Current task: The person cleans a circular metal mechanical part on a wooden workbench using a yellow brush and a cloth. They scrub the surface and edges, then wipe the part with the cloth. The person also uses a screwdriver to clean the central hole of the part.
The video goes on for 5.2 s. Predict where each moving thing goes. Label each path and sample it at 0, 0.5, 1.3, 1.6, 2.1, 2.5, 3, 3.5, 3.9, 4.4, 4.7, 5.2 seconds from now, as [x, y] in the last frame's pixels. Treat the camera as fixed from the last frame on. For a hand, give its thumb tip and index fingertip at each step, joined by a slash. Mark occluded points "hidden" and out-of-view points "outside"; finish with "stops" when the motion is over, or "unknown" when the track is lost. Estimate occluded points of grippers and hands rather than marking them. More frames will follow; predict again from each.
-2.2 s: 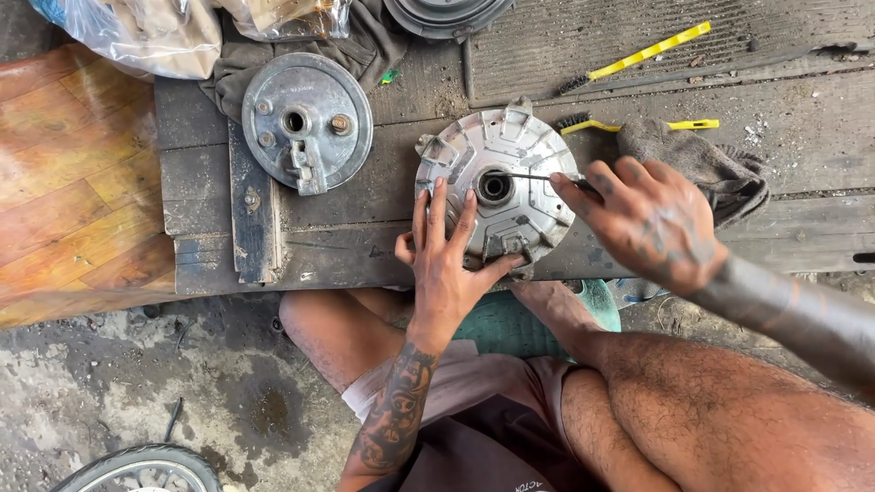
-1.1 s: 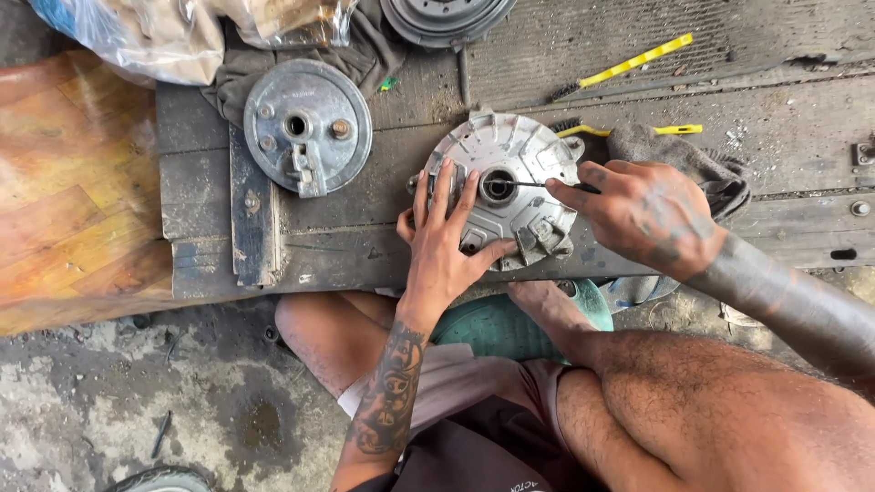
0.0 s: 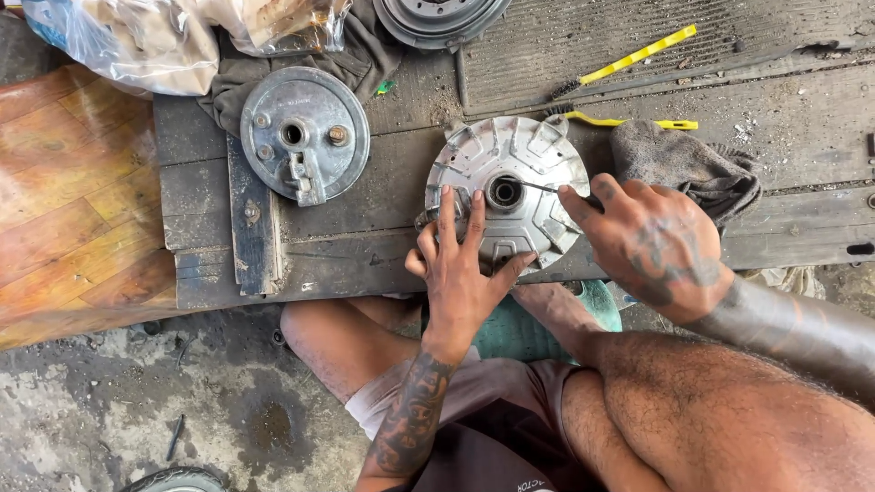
silver finned metal hub: [506, 193] [505, 191] [506, 189] [507, 191] [510, 193] [513, 193] [523, 189] [522, 189] [522, 191] [520, 191] [519, 190] [517, 206]
black-handled screwdriver: [580, 197] [581, 196] [585, 198] [584, 198] [617, 197] [645, 200] [644, 215] [610, 201] [605, 179] [625, 192] [623, 178] [631, 206]
left hand: [532, 257]/[480, 192] [537, 257]/[478, 191] [543, 260]/[479, 189] [547, 258]/[478, 190] [511, 239]/[467, 166] [480, 214]/[451, 138] [501, 245]/[444, 205] [496, 260]/[452, 214] [496, 260]/[454, 215] [495, 261]/[451, 218] [493, 262]/[450, 218] [494, 268]/[451, 227]
right hand: [604, 216]/[568, 190] [607, 210]/[565, 191] [607, 236]/[569, 201] [601, 214]/[563, 199] [625, 201]/[592, 179] [637, 207]/[621, 178] [633, 219]/[615, 193] [619, 214]/[583, 183] [615, 195]/[586, 177] [602, 196]/[588, 189] [616, 205]/[579, 185] [621, 210]/[604, 203]

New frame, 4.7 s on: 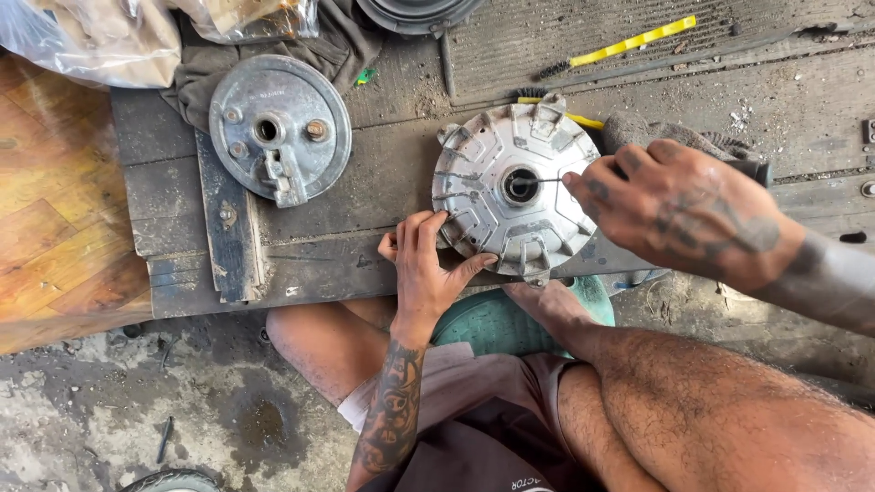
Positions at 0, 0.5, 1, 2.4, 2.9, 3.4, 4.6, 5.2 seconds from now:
silver finned metal hub: [518, 189] [516, 204] [506, 207] [534, 195] [533, 188] stops
black-handled screwdriver: [629, 176] [638, 206] [621, 185] [618, 81] [642, 105] [630, 118] [650, 112] [648, 114]
left hand: [493, 264]/[446, 218] [494, 270]/[447, 227] [489, 266]/[441, 225] [511, 251]/[468, 210] [509, 250]/[464, 205] [509, 250]/[462, 209] [507, 247]/[464, 202] [506, 246]/[463, 201]
right hand: [621, 204]/[583, 184] [628, 209]/[609, 203] [606, 192]/[554, 193] [591, 101]/[604, 101] [582, 143]/[604, 159] [595, 136]/[617, 163] [561, 144]/[610, 168] [562, 153]/[596, 175]

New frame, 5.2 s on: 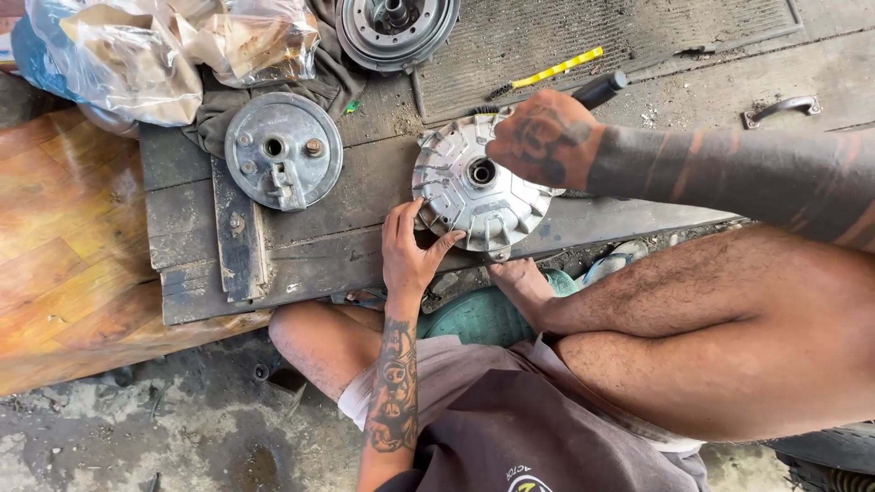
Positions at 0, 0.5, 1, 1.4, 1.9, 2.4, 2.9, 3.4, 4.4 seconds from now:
black-handled screwdriver: [558, 113] [552, 114] [554, 101] [551, 106] [556, 92] [560, 114] [532, 85] [534, 116] [537, 118]
right hand: [498, 152]/[527, 167] [502, 152]/[519, 163] [508, 143]/[536, 158] [504, 145]/[520, 167] [518, 135]/[512, 146] [521, 140]/[539, 153] [520, 128]/[538, 137] [511, 144]/[519, 149] [519, 130]/[527, 146]

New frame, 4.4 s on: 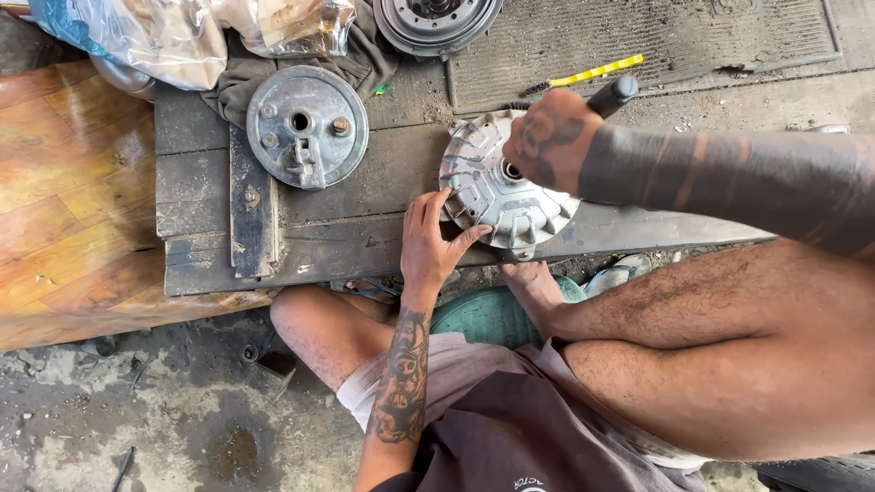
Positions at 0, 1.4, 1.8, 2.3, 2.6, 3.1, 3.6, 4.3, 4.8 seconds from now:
silver finned metal hub: [509, 182] [511, 180] [513, 182] [523, 185] [521, 135] [485, 168] [463, 141] [373, 178] [366, 188]
black-handled screwdriver: [574, 120] [648, 70] [735, 135] [730, 137] [743, 136] [744, 129] [745, 125] [723, 124] [723, 124]
gray-brown cloth rag: [649, 179] [649, 179] [649, 179] [649, 179] [649, 179] [649, 179] [649, 179] [624, 160] [473, 199]
left hand: [489, 230]/[449, 192] [483, 227]/[446, 189] [483, 183]/[442, 185] [484, 175]/[445, 176] [514, 161]/[475, 117] [478, 216]/[505, 229] [454, 207]/[473, 199] [378, 234]/[314, 226] [373, 235]/[296, 203]
right hand: [554, 131]/[561, 148] [632, 84]/[613, 93] [692, 129]/[682, 120] [685, 127]/[682, 124] [688, 125]/[686, 123] [692, 123]/[689, 119] [694, 121]/[690, 119] [641, 165]/[649, 152] [473, 192]/[468, 179]

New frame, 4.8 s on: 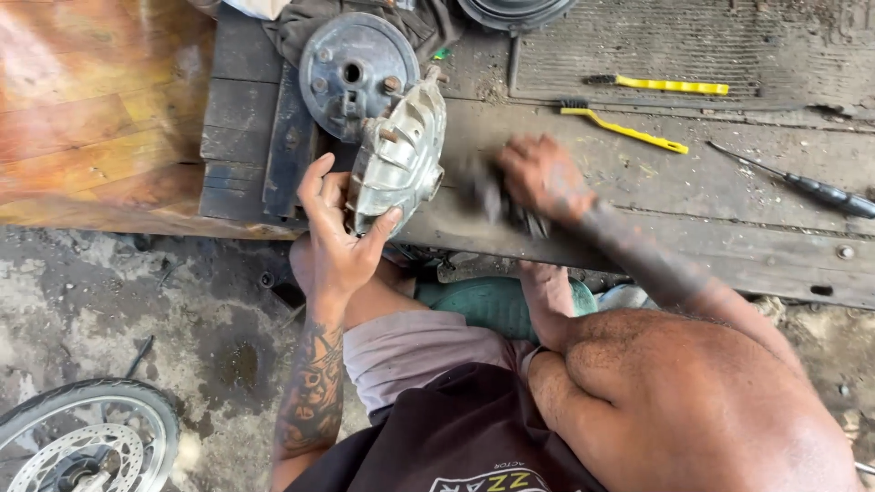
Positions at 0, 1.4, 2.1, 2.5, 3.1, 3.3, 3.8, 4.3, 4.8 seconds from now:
silver finned metal hub: [399, 159] [411, 120] [421, 131] [433, 109] [441, 112] [440, 115] [428, 118] [427, 115] [445, 111]
black-handled screwdriver: [796, 180] [796, 180] [795, 178] [729, 203] [567, 182] [559, 194] [570, 167] [566, 186] [573, 182]
gray-brown cloth rag: [503, 191] [641, 152] [631, 158] stops
left hand: [395, 206]/[328, 159] [409, 155]/[346, 86] [424, 157]/[398, 129] [430, 134]/[406, 106] [448, 168]/[414, 141] [442, 167]/[410, 138] [427, 163]/[399, 131] [426, 159]/[400, 121] [446, 155]/[416, 119]
right hand: [507, 181]/[506, 167] [654, 153]/[645, 130] [783, 175]/[811, 144] [713, 185]/[698, 177] [555, 182]/[510, 167] [551, 195]/[504, 172] [537, 166]/[503, 151] [536, 187]/[499, 163] [548, 193]/[509, 164]

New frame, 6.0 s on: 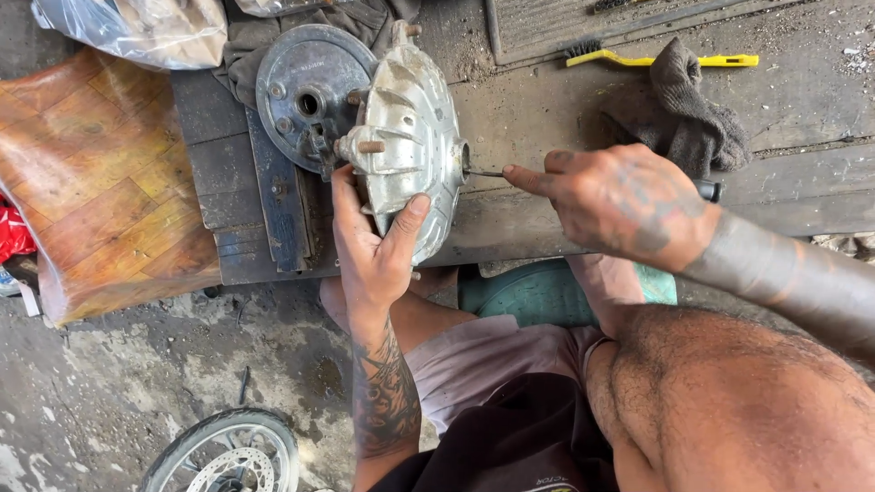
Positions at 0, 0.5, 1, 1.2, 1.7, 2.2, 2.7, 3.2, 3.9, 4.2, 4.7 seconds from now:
black-handled screwdriver: [595, 182] [588, 148] [596, 158] [594, 149] [603, 159] [604, 165] [606, 164] [603, 166] [592, 182] [607, 154] [594, 179]
left hand: [420, 201]/[375, 166] [409, 198]/[363, 156] [415, 202]/[373, 163] [407, 199]/[366, 160] [417, 199]/[374, 162] [431, 201]/[387, 168] [432, 199]/[386, 169] [429, 197]/[385, 167] [424, 196]/[377, 159] [431, 197]/[386, 163] [402, 195]/[356, 145]
right hand: [565, 197]/[510, 171] [552, 156]/[502, 143] [561, 176]/[503, 158] [556, 158]/[495, 146] [577, 169]/[513, 154] [575, 176]/[514, 160] [578, 187]/[518, 159] [581, 172]/[517, 157] [551, 184]/[507, 159] [571, 174]/[516, 146] [558, 189]/[503, 164]

